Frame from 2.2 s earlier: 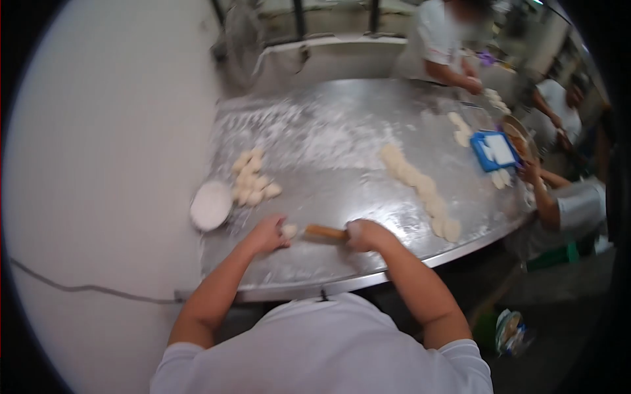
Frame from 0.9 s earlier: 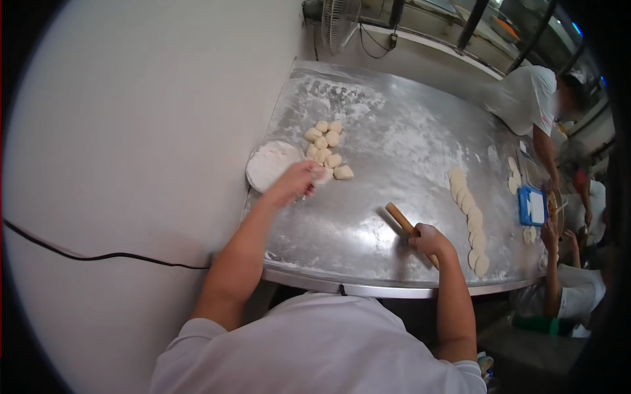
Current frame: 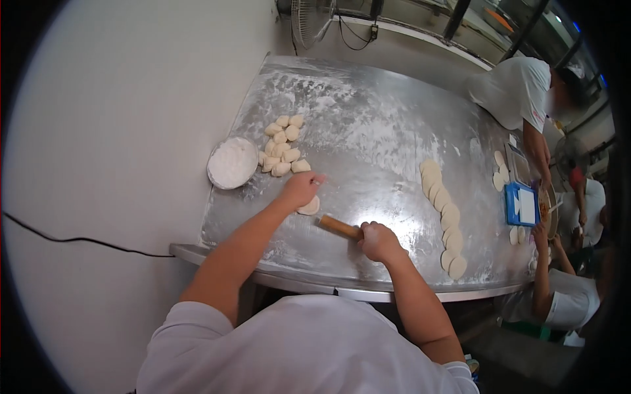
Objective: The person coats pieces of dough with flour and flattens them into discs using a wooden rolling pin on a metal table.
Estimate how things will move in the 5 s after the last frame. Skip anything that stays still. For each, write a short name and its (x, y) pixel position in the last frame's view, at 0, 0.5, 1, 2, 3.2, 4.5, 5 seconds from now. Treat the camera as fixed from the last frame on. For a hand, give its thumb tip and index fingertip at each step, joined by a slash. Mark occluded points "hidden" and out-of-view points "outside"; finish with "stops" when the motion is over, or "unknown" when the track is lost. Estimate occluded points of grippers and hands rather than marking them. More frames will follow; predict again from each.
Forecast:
wooden rolling pin: (359, 233) (360, 239) (348, 233) (348, 228) (351, 230) (346, 234) (336, 260)
piece of dough: (310, 205) (317, 212) (316, 215) (324, 213) (317, 211) (312, 205) (464, 203)
left hand: (323, 184)/(315, 185) (316, 223)/(322, 206) (321, 219)/(323, 211) (327, 205)/(325, 207) (316, 212)/(310, 213) (313, 205)/(307, 201) (431, 204)/(432, 191)
right hand: (361, 243)/(365, 235) (365, 243)/(357, 236) (353, 236)/(347, 230) (347, 233)/(346, 213) (350, 226)/(353, 207) (347, 241)/(348, 229) (341, 270)/(339, 263)

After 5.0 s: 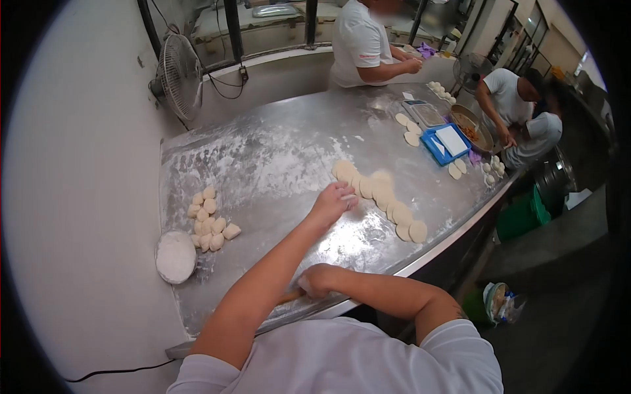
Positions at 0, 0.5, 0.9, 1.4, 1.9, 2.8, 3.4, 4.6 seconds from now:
wooden rolling pin: (304, 292) (305, 254) (304, 253) (304, 252) (306, 252) (301, 255) (276, 238) (278, 242)
piece of dough: (232, 231) (232, 231) (247, 237) (260, 241) (264, 245) (268, 248) (270, 260) (268, 261)
left hand: (352, 199)/(349, 188) (266, 238)/(261, 244) (248, 243)/(238, 230) (262, 252)/(256, 236) (260, 227)/(259, 231) (270, 249)/(263, 245) (264, 246)/(260, 253) (264, 252)/(255, 256)
right hand: (313, 297)/(308, 292) (316, 255)/(314, 250) (314, 255)/(309, 251) (314, 255)/(311, 251) (316, 254)/(314, 250) (308, 257)/(300, 252) (250, 222)/(249, 202) (253, 227)/(254, 205)

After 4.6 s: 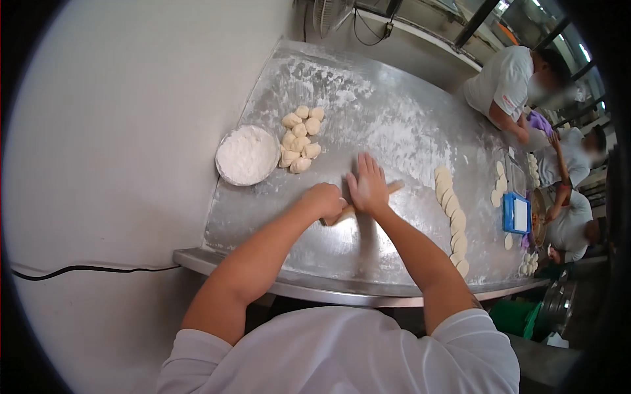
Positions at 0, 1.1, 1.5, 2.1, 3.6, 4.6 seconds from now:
wooden rolling pin: (363, 204) (356, 196) (365, 222) (374, 237) (361, 242) (361, 239)
piece of dough: (288, 159) (288, 159) (288, 159) (288, 159) hidden (315, 154)
left hand: (342, 205)/(329, 202) (332, 201)/(326, 197) (333, 204)/(322, 199) (329, 203)/(320, 197) (309, 175)/(308, 163) (311, 165)/(315, 151)
right hand: (349, 175)/(361, 155) (347, 161)/(361, 148) (363, 208)/(372, 188) (376, 240)/(376, 230) (372, 247)/(367, 241) (369, 245)/(368, 238)

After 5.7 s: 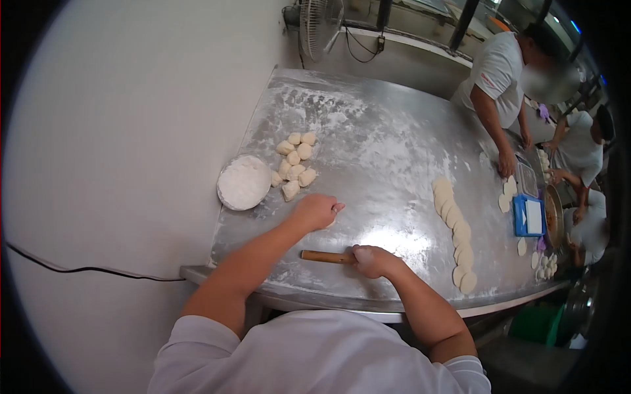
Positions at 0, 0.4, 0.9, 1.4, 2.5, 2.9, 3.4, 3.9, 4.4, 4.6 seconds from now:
wooden rolling pin: (348, 259) (362, 249) (360, 245) (357, 236) (352, 212) (355, 233) (361, 247) (355, 242) (343, 220) (356, 247)
piece of dough: (330, 223) (335, 221) (336, 242) (335, 232) (330, 220) (329, 232) (325, 229) (324, 227) (319, 228) (316, 228)
left hand: (341, 208)/(330, 209) (347, 205)/(337, 203) (342, 237)/(332, 234) (340, 216)/(334, 219) (332, 221)/(322, 216) (327, 231)/(316, 229) (320, 227)/(317, 228) (326, 217)/(319, 217) (321, 217)/(313, 213) (314, 228)/(308, 220)
right hand: (358, 265)/(356, 258) (370, 254)/(367, 245) (352, 247)/(361, 224) (351, 224)/(354, 205) (335, 184)/(349, 164) (347, 221)/(352, 201) (359, 245)/(363, 226) (352, 238)/(357, 218) (331, 198)/(345, 180) (352, 256)/(357, 232)

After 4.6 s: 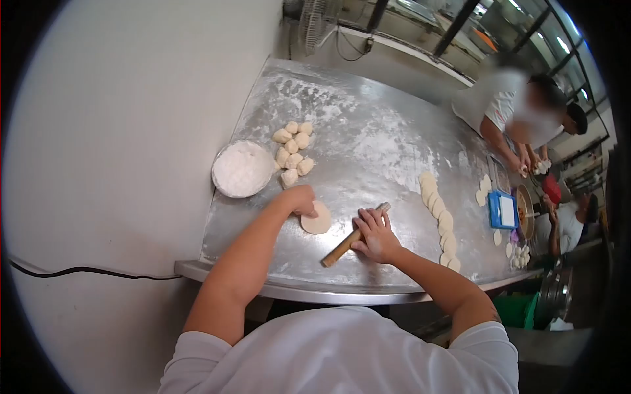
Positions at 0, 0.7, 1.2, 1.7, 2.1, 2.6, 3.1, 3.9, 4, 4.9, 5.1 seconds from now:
wooden rolling pin: (356, 235) (354, 273) (355, 262) (361, 249) (361, 250) (363, 248) (362, 249) (360, 250) (359, 249) (366, 237) (364, 236)
piece of dough: (315, 218) (348, 233) (448, 186) hidden hidden hidden hidden hidden hidden hidden hidden
piece of dough: (306, 166) (306, 166) (306, 166) (306, 166) (306, 166) (325, 172) (264, 148) (330, 212) (331, 215) (330, 217) (332, 224)
piece of dough: (289, 178) (289, 178) (289, 178) (289, 178) (300, 189) stops
left hand: (314, 217)/(306, 209) (359, 233)/(352, 227) (439, 195)/(434, 188) (313, 204)/(311, 190) (298, 201)/(297, 182) (323, 179)/(326, 166) (268, 148)/(271, 144) (337, 220)/(334, 207) (342, 206)/(333, 204) (334, 220)/(327, 209) (335, 228)/(326, 221)
right hand: (353, 243)/(357, 221) (363, 278)/(355, 276) (361, 269)/(354, 265) (364, 259)/(361, 252) (363, 261)/(359, 253) (368, 257)/(357, 247) (366, 255)/(356, 248) (364, 257)/(356, 251) (364, 256)/(355, 251) (370, 240)/(366, 232) (356, 242)/(358, 223)

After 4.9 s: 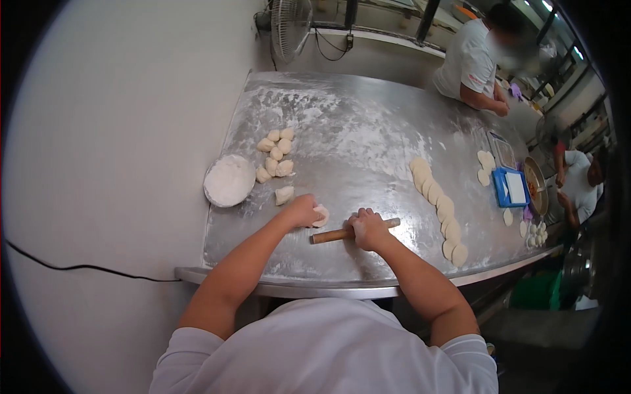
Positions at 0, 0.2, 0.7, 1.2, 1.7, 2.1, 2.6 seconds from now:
wooden rolling pin: (355, 231) (351, 230) (337, 204) (342, 212) (350, 223) (342, 211) (331, 199)
left hand: (322, 218)/(315, 209) (322, 226)/(314, 220) (321, 208)/(312, 207) (321, 216)/(309, 216) (323, 219)/(313, 219) (320, 203)/(311, 203) (317, 200)/(308, 205)
right hand: (359, 234)/(354, 226) (344, 238)/(345, 219) (318, 175)/(327, 155) (328, 193)/(335, 177) (345, 217)/(346, 198) (333, 199)/(337, 183) (316, 170)/(326, 153)

